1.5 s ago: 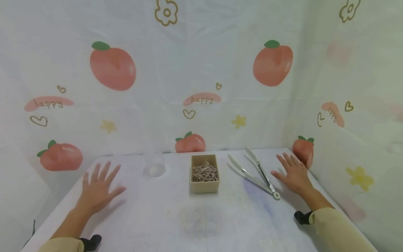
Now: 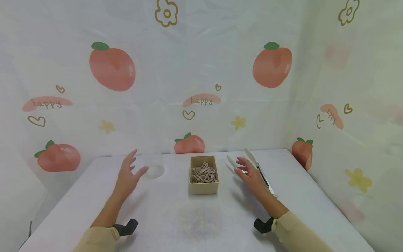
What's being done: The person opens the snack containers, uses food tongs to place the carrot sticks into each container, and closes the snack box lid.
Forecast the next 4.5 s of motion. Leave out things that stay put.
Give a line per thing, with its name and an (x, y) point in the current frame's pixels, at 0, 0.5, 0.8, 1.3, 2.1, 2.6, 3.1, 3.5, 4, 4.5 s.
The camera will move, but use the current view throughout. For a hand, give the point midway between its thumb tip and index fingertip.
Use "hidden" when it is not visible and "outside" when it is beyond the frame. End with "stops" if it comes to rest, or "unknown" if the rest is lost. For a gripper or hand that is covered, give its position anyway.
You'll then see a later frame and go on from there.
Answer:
clear plastic jar: (154, 165) (154, 165) (154, 165) (154, 165) (154, 164) (156, 165) (162, 168) (169, 170) (175, 173) (178, 174)
round clear plastic lid: (152, 153) (152, 153) (152, 153) (152, 153) (152, 152) (154, 153) (160, 155) (167, 158) (173, 161) (177, 162)
left hand: (139, 159) (140, 156) (142, 155) (145, 154) (148, 153) (151, 153) (158, 155) (164, 158) (171, 162) (174, 163)
right hand: (234, 164) (221, 166) (215, 168) stops

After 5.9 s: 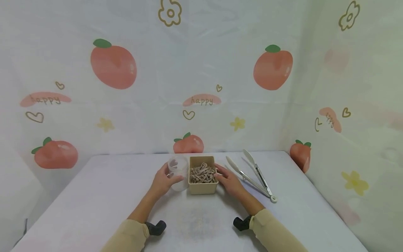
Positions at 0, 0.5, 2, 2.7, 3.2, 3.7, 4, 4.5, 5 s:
right hand: (213, 170) (212, 171) (180, 164) (174, 167) stops

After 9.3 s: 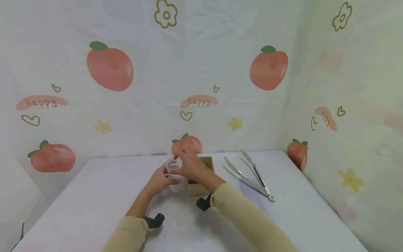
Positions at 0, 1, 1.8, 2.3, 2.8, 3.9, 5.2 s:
round clear plastic lid: (176, 165) (176, 165) (176, 164) (176, 164) (176, 164) (176, 163) (191, 151)
right hand: (170, 167) (171, 167) (172, 164) (173, 168) (170, 169) (171, 164) (186, 154)

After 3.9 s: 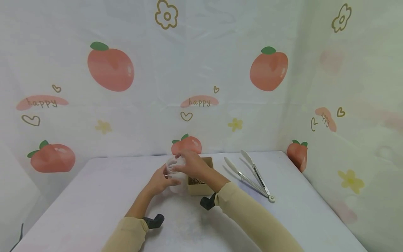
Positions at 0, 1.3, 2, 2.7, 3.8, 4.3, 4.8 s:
round clear plastic lid: (176, 163) (191, 152) (204, 161) (206, 185) (207, 211) stops
right hand: (171, 165) (186, 154) (201, 164) (204, 187) (204, 210) (208, 216) (210, 214)

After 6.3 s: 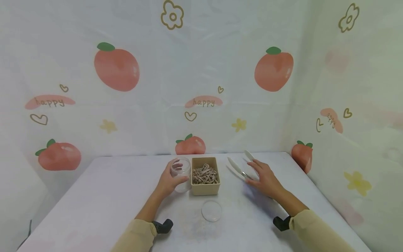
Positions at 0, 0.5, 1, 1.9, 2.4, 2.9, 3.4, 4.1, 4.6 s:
metal food tongs with white tips: (254, 174) (254, 174) (257, 178) (255, 177) (254, 173) (253, 166) (254, 158) (251, 153) (245, 155)
right hand: (246, 173) (252, 176) (259, 182) (262, 184) (263, 180) (264, 170) (263, 162) (262, 154) (256, 155)

